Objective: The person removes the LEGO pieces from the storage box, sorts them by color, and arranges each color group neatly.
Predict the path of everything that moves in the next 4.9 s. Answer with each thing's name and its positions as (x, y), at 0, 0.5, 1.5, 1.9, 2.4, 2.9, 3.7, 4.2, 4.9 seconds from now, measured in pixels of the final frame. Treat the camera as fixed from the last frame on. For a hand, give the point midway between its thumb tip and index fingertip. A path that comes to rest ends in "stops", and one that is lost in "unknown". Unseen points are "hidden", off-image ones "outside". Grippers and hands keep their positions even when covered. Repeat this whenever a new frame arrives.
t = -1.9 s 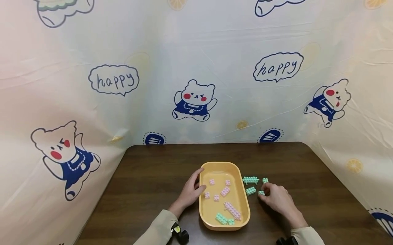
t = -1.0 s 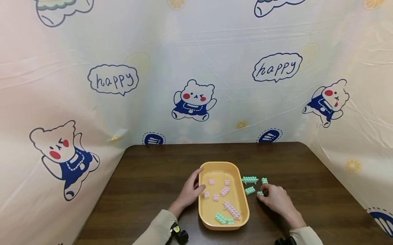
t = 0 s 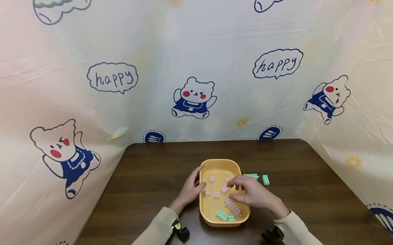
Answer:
green rectangular brick: (222, 216) (222, 216) (221, 215) (220, 212) (226, 199) (243, 187) (271, 184) (271, 191) (269, 192)
right hand: (223, 193) (213, 205) (215, 216) (214, 214) (219, 202) (235, 190) (264, 185) (264, 192) (262, 194)

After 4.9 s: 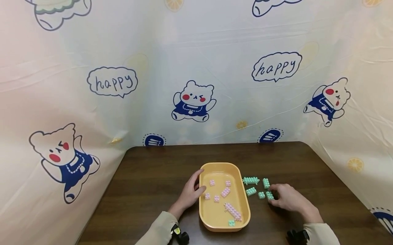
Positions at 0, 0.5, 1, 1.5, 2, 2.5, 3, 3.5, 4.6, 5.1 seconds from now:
small green square brick: (232, 223) (232, 223) (232, 223) (232, 223) (232, 223) (231, 222) (231, 223) (229, 220) (260, 173) (271, 170)
right hand: (263, 198) (263, 196) (243, 188) (224, 207) (224, 219) (225, 222) (226, 224) (224, 221) (255, 174) (266, 171)

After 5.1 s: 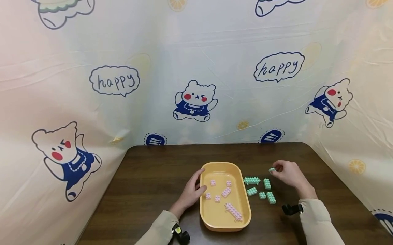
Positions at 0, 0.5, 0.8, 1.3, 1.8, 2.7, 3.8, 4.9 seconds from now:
small green square brick: (272, 171) (273, 176) (273, 178) stops
right hand: (267, 171) (268, 177) (269, 178) (269, 179) (269, 175) (233, 177) (219, 198) (224, 208)

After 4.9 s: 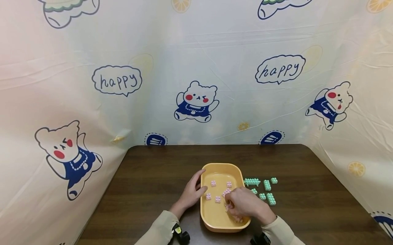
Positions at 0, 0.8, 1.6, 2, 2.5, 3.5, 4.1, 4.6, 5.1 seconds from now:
long pink brick: (233, 213) (230, 206) (244, 196) (252, 195) (255, 197) (256, 204) stops
right hand: (224, 209) (220, 203) (234, 194) (242, 194) (247, 198) (244, 204) (243, 204) (243, 203) (242, 190)

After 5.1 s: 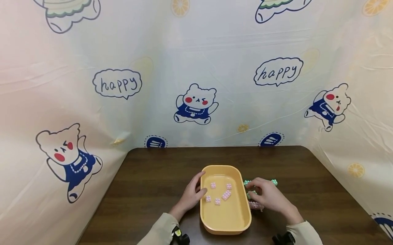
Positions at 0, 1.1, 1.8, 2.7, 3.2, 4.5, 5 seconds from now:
medium pink rectangular brick: (227, 195) (227, 195) (226, 195) (225, 196) (224, 193) (244, 186) (256, 191)
right hand: (242, 192) (218, 190) (222, 194) (220, 195) (218, 194) (238, 189) (251, 193)

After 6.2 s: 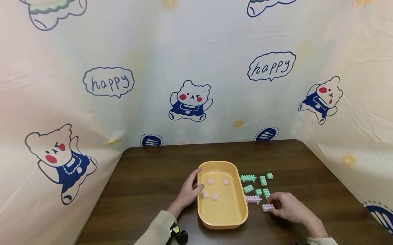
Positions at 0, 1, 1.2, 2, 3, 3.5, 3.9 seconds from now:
right hand: (263, 208) (263, 210) (263, 208) (238, 180) (217, 173) (218, 179) (218, 182)

